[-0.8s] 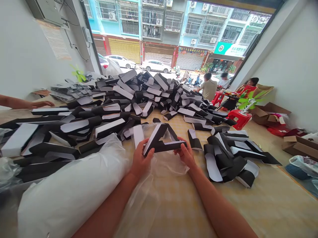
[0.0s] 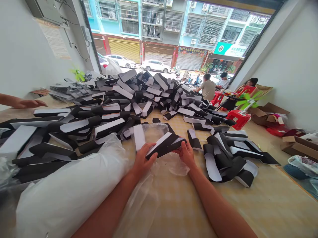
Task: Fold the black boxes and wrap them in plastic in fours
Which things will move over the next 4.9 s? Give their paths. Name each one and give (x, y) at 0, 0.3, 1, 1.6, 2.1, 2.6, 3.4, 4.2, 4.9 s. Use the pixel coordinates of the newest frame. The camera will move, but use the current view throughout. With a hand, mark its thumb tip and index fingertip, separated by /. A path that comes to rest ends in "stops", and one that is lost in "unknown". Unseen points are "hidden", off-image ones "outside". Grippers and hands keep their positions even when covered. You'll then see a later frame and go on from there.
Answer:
black and white box sleeve: (160, 145) (163, 146) (164, 147) (163, 147) (154, 137) (159, 137) (160, 138) (159, 138) (177, 129)
black and white box sleeve: (176, 143) (175, 143) hidden hidden hidden (166, 132) hidden hidden hidden
clear plastic bag: (166, 164) (166, 164) (166, 164) (166, 164) (166, 164) (166, 164) (166, 164) (166, 164) (156, 148)
left hand: (156, 153)/(157, 145) (157, 154)/(158, 146) (156, 154)/(158, 148) (156, 155)/(157, 148) (150, 147)/(144, 143) (155, 152)/(150, 149) (156, 152)/(154, 150) (156, 152)/(154, 149) (167, 176)/(165, 170)
right hand: (183, 142)/(180, 138) (179, 143)/(176, 141) (176, 145)/(175, 142) (175, 145)/(174, 142) (177, 141)/(178, 141) (160, 153)/(164, 148) (161, 153)/(164, 145) (160, 156)/(163, 145) (179, 141)/(182, 135)

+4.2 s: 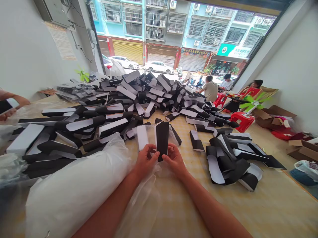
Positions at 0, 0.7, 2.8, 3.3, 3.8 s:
black and white box sleeve: (162, 139) (179, 130) (147, 138) stops
clear plastic bag: (161, 168) (160, 147) (162, 140) (165, 144) (168, 145)
left hand: (159, 152)/(156, 149) (169, 176)/(167, 170) (158, 154)/(164, 148) (168, 165)/(175, 161) (171, 164)/(167, 146)
right hand: (163, 156)/(166, 145) (182, 142)/(184, 136) (157, 154)/(154, 147) (158, 161)/(156, 154) (156, 158)/(165, 142)

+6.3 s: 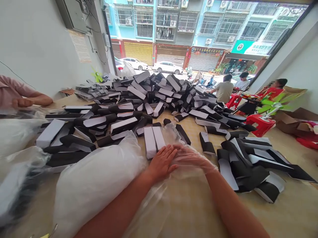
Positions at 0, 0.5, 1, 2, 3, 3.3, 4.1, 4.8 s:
clear plastic bag: (181, 152) (187, 165) (184, 160) (173, 169) stops
black and white box sleeve: (183, 134) (183, 134) (183, 134) (184, 121) (180, 126) (180, 126) (174, 131) hidden
black and white box sleeve: hidden hidden hidden hidden (192, 129) (193, 124) (178, 125) hidden
left hand: (178, 167)/(178, 151) (179, 175)/(182, 153) (178, 171)/(182, 159) (178, 176)/(183, 160) (178, 177)/(183, 162) (178, 170)/(182, 157) (178, 167)/(181, 155) (172, 154)/(174, 147)
right hand: (173, 151)/(171, 148) (173, 178)/(172, 158) (177, 200)/(164, 191) (190, 128)/(190, 127) (177, 135)/(174, 130) (189, 132)/(188, 128) (186, 133)/(184, 128) unknown

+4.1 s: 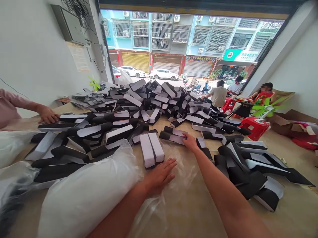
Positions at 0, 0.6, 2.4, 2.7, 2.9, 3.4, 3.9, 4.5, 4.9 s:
black and white box sleeve: (171, 138) hidden hidden (160, 150) (158, 149) (163, 151) (156, 149) (161, 150) (169, 147)
black and white box sleeve: (174, 132) hidden (176, 161) (179, 156) (176, 153) (175, 149) (176, 147) (171, 149) (176, 143)
left hand: (175, 176)/(178, 163) (169, 162)/(170, 155) unknown

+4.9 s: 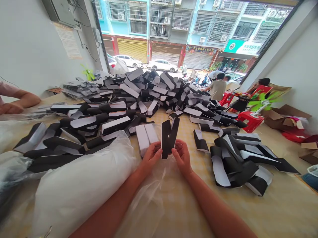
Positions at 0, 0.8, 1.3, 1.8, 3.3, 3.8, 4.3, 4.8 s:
left hand: (161, 149)/(163, 144) (166, 153)/(163, 141) (166, 154)/(162, 141) (162, 150)/(158, 142) (159, 147)/(157, 142) (162, 149)/(159, 143) (163, 149)/(159, 142) (166, 155)/(162, 141)
right hand: (173, 149)/(174, 142) (170, 150)/(172, 140) (169, 151)/(171, 141) (168, 154)/(169, 143) (166, 154)/(166, 143) (168, 153)/(168, 143) (168, 153)/(168, 142) (169, 151)/(170, 142)

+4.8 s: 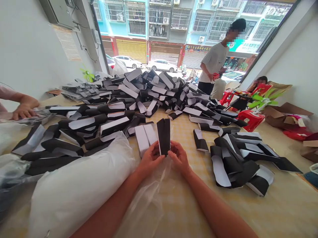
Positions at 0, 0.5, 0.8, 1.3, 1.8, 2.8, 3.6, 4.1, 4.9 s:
black and white box sleeve: (163, 136) (164, 136) (160, 140) (161, 138) (165, 136) (162, 134) (162, 136) (159, 136) (156, 138)
left hand: (165, 156)/(161, 141) (165, 155)/(161, 142) (160, 149)/(157, 145) (161, 151)/(158, 144) (164, 154)/(159, 139) (160, 149)/(159, 140) (158, 150)/(160, 141) (156, 149)/(156, 141) (157, 147)/(157, 143)
right hand: (169, 151)/(169, 142) (168, 151)/(168, 142) (166, 154)/(166, 145) (167, 153)/(167, 143) (166, 152)/(168, 144) (168, 151)/(167, 143) (164, 153)/(163, 145) (164, 153)/(161, 147) (162, 156)/(159, 150)

